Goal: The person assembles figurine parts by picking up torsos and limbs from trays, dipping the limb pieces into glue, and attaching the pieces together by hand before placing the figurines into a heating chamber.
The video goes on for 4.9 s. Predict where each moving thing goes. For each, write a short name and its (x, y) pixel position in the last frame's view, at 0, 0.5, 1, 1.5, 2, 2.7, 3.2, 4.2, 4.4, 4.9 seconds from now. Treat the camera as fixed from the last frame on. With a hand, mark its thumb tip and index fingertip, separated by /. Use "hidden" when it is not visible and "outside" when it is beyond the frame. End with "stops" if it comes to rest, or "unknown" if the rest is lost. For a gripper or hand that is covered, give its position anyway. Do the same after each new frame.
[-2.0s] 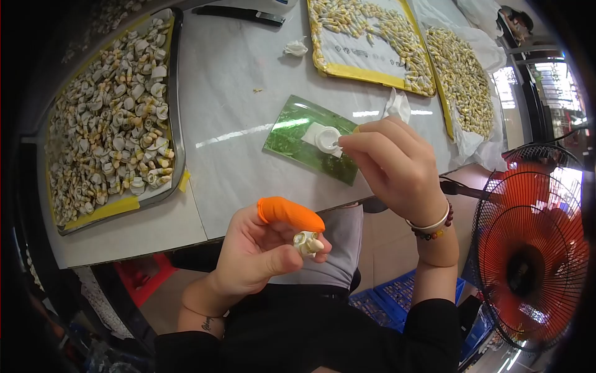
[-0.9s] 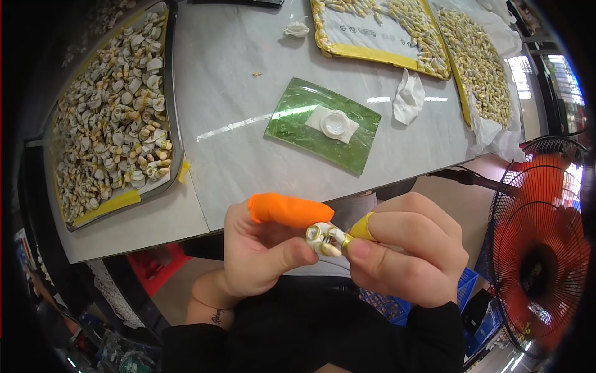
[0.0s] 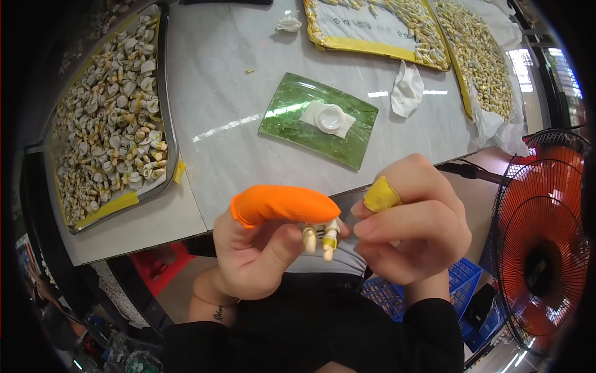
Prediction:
white and gold figurine torso: (319, 230) (332, 250) (189, 182) hidden hidden hidden hidden hidden hidden hidden
white and gold figurine arm: (330, 242) (341, 259) (202, 181) hidden hidden hidden hidden hidden hidden hidden
white and gold figurine torso: hidden hidden hidden hidden hidden (313, 251) (312, 250) (328, 250) (331, 255) (335, 257)
white and gold figurine arm: hidden hidden hidden hidden hidden hidden (346, 123) (333, 239) (333, 243) (345, 246)
left hand: (297, 239)/(316, 195) (333, 270)/(329, 225) (194, 191)/(182, 160) (104, 36)/(96, 30) unknown
right hand: (351, 234)/(360, 222) (351, 236)/(357, 233) (362, 215)/(367, 212) (398, 210)/(405, 206) (478, 136)/(484, 128) (408, 65)/(399, 59) (362, 129)/(358, 119) (348, 235)/(346, 227) (356, 243)/(343, 228) (350, 249)/(365, 236)

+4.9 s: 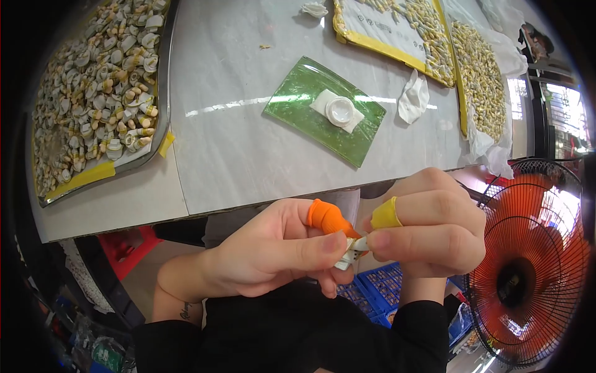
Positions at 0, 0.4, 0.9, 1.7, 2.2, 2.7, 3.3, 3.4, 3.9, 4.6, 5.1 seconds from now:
white and gold figurine torso: (346, 256) (346, 255) (351, 258) (335, 248) (311, 249) (299, 226) (197, 369) (202, 364) (231, 325) (292, 241) (298, 220)
white and gold figurine arm: (360, 244) (361, 244) (358, 244) (348, 233) (314, 251) (304, 226) hidden hidden hidden (301, 261) (293, 220)
white and gold figurine arm: hidden hidden hidden hidden hidden (196, 140) hidden hidden hidden (353, 116) (359, 210)
left hand: (332, 240)/(348, 250) (333, 237)/(349, 248) (339, 241)/(354, 244) (310, 229)/(359, 238) (298, 246)/(329, 233) (290, 239)/(314, 220) (181, 369)/(211, 369) (158, 360)/(187, 365) (172, 364)/(196, 366) (279, 275)/(295, 210) (258, 232)/(306, 193)
right hand: (365, 248)/(383, 235) (368, 254)/(386, 234) (366, 249)/(372, 233) (476, 109)/(477, 101) (497, 100)/(493, 97) (392, 125)/(382, 110) (166, 208)/(132, 171) (155, 213)/(128, 173) (171, 212)/(173, 189) (384, 136)/(376, 114) (361, 199)/(382, 194)

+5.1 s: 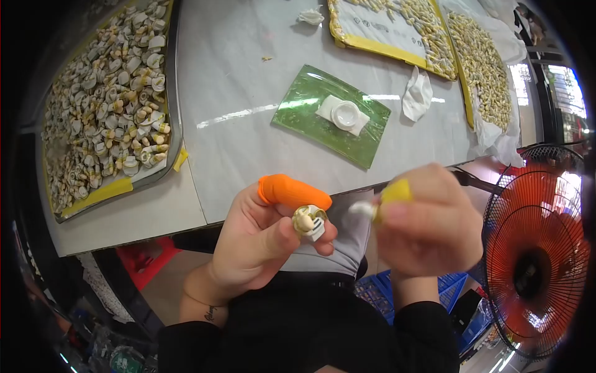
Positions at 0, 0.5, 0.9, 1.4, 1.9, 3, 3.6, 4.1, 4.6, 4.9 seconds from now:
white and gold figurine torso: (310, 223) (326, 233) (339, 253) (342, 246) (341, 251) hidden hidden hidden hidden hidden
white and gold figurine arm: (305, 223) (330, 233) (357, 268) (354, 265) (335, 264) hidden hidden hidden hidden hidden
white and gold figurine arm: (366, 210) (357, 233) (361, 247) (362, 243) (359, 258) hidden hidden hidden hidden hidden
left hand: (273, 235)/(316, 197) (301, 242)/(333, 205) (347, 286)/(318, 228) (339, 254)/(338, 220) (342, 265)/(342, 228) unknown
right hand: (369, 200)/(387, 194) (351, 245)/(372, 234) (356, 249)/(368, 242) (349, 264)/(358, 253) (354, 238)/(361, 233) (428, 206)/(432, 197) (443, 44)/(438, 32) (408, 33)/(394, 21) (382, 120)/(375, 111) (372, 125)/(364, 118)

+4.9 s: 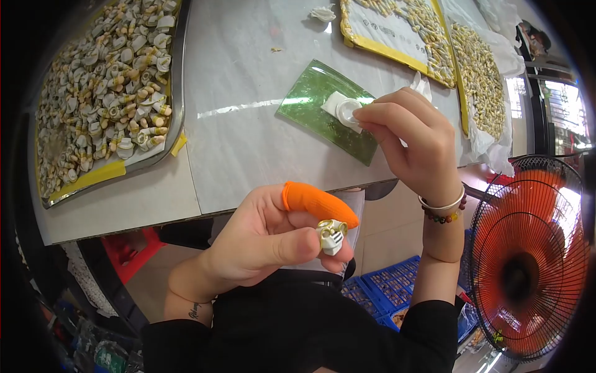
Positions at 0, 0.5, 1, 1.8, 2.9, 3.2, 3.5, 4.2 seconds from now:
white and gold figurine torso: (331, 237) (347, 243) (356, 254) (364, 246) (364, 253) (363, 259) (360, 266) (360, 267)
white and gold figurine arm: (356, 118) (372, 232) (362, 241) hidden (375, 236) (376, 240) (375, 248) (374, 250)
left hand: (315, 236)/(345, 217) (327, 228)/(359, 233) (343, 239)/(358, 242) (352, 225)/(365, 240) (359, 231)/(365, 243) (359, 239)/(370, 245) (359, 245)/(364, 252) (359, 253)/(369, 285)
right hand: (375, 124)/(369, 116) (373, 227)/(388, 217) (370, 233)/(372, 229) (371, 223)/(376, 222) (368, 237)/(384, 219) (369, 245)/(384, 227) (367, 248)/(384, 230) (363, 257)/(384, 234)

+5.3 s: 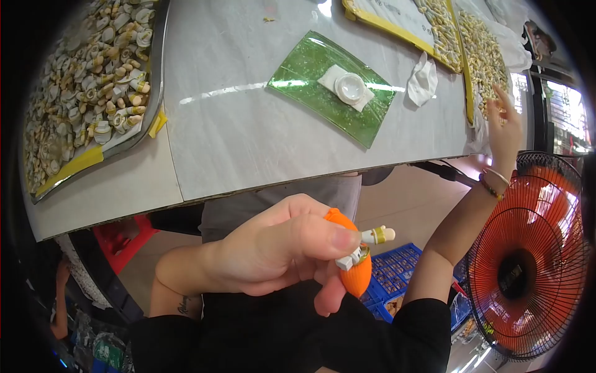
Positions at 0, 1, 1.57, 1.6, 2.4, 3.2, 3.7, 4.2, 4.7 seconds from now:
white and gold figurine torso: (350, 257) (300, 246) (289, 239) (289, 238) (299, 239) (326, 271) (347, 270) (361, 273) (358, 258)
white and gold figurine arm: (377, 236) (323, 244) (313, 241) (312, 239) (322, 247) (345, 287) (364, 283) (376, 283) (363, 264)
white and gold figurine arm: hidden (488, 93) (357, 90) (357, 90) (392, 173) (359, 263) (367, 260) (374, 262) (375, 264)
left hand: (350, 236)/(353, 284) (309, 269)/(314, 255) (300, 256)/(296, 224) (299, 256)/(295, 222) (316, 256)/(307, 214) (345, 286)/(327, 226) (347, 289)/(340, 235) (338, 262)/(352, 232) (347, 267)/(369, 241)
right hand: (491, 99)/(493, 89) (492, 97)/(493, 87) (379, 95)/(377, 84) (379, 95)/(377, 84) (408, 179)/(406, 154) (354, 263)/(376, 252) (374, 266)/(386, 255) (382, 270)/(386, 248) (352, 263)/(380, 228)

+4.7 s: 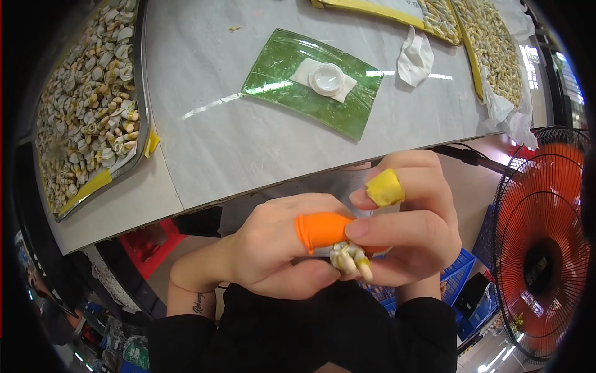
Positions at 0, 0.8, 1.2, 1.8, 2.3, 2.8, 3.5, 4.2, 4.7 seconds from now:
white and gold figurine torso: (344, 259) (340, 254) (344, 258) (332, 235) hidden hidden hidden hidden hidden
white and gold figurine arm: (363, 266) (341, 256) (353, 259) (344, 233) hidden hidden hidden hidden hidden
white and gold figurine torso: hidden hidden hidden hidden hidden hidden (329, 298) (300, 259) (304, 244)
white and gold figurine arm: hidden hidden hidden hidden hidden hidden hidden (334, 83) (367, 175)
left hand: (333, 269)/(356, 242) (339, 274)/(344, 234) (343, 271)/(349, 238) (336, 255)/(336, 215) unknown
right hand: (333, 265)/(357, 229) (354, 264)/(363, 245) (363, 265)/(367, 251) (349, 245)/(352, 229) (430, 200)/(424, 170) (473, 199)/(470, 184) outside (380, 93)/(359, 75) (369, 154)/(375, 154)

